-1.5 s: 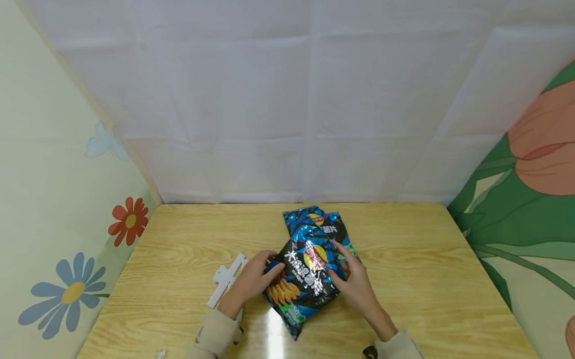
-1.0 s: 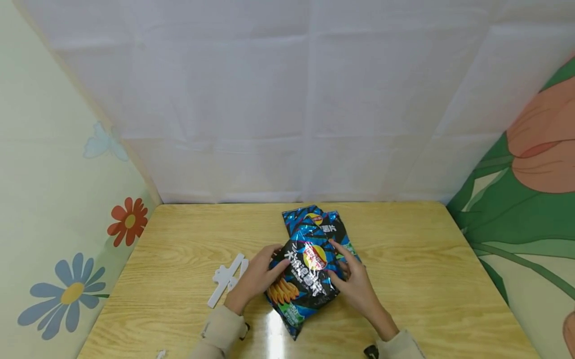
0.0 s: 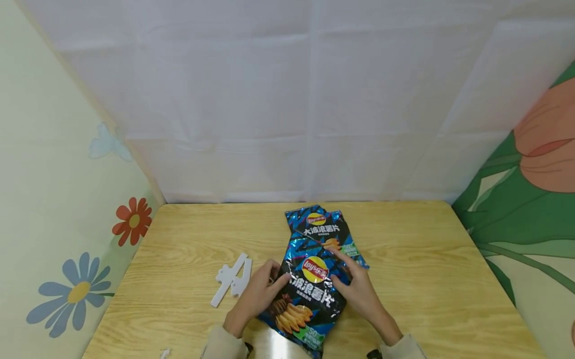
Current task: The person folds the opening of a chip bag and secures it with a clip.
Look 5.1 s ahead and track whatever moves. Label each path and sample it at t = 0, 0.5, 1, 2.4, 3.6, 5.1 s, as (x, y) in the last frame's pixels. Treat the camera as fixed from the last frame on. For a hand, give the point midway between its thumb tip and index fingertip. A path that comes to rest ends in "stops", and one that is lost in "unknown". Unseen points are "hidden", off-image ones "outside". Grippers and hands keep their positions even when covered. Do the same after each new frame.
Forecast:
blue and black Lay's chip bag: (305, 293) (304, 297) (304, 296) (303, 301) (303, 308) (302, 308)
left hand: (295, 275) (294, 276) (298, 264) (287, 265) (282, 261) (297, 259)
right hand: (340, 264) (337, 267) (336, 267) (339, 270) (338, 275) (333, 273)

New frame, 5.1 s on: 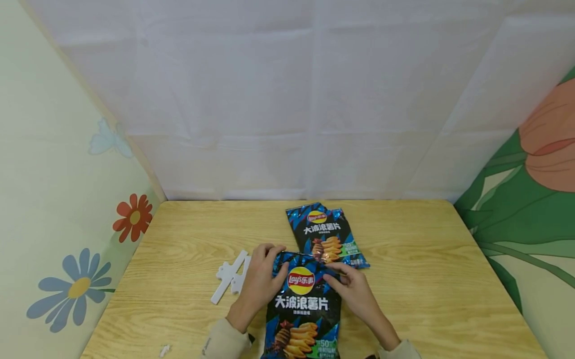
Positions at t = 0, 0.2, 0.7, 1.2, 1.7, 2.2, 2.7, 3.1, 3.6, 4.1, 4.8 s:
left hand: (297, 257) (299, 258) (309, 258) (310, 263) (309, 265) (305, 269) (306, 269) (306, 264) (308, 269) (308, 271) (309, 275)
right hand: (333, 271) (332, 272) (330, 273) (335, 278) (335, 283) (338, 286) (331, 283) (331, 285) (330, 283) (323, 278) (318, 280)

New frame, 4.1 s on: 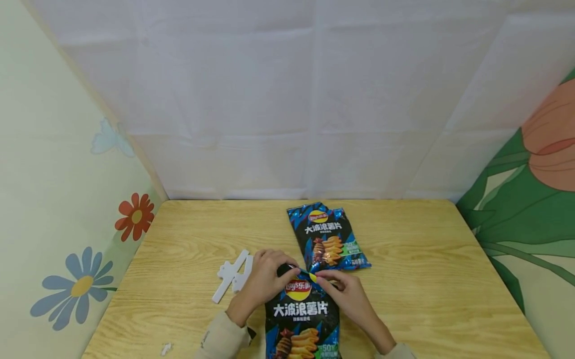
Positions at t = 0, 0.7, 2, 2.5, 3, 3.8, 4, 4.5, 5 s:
left hand: (309, 270) (310, 274) (307, 275) (299, 272) (281, 268) (259, 271) (256, 273) (249, 278) (247, 279)

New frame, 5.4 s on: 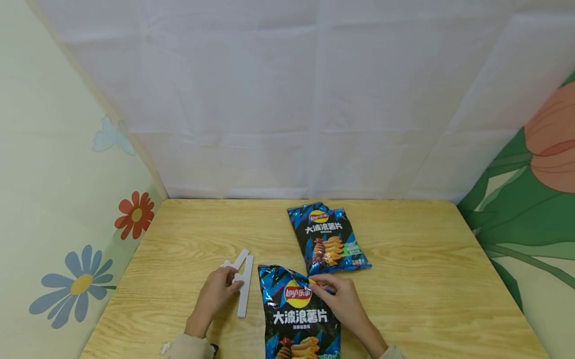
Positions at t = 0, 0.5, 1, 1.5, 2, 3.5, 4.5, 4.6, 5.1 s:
white plastic bag clip: (243, 286) (241, 290) (240, 290) (242, 285) (245, 274) (264, 260) (279, 270) (281, 270) (284, 272)
left hand: (248, 281) (251, 279) (254, 277) (256, 274) (255, 268) (260, 254) (278, 255) (280, 257) (287, 261)

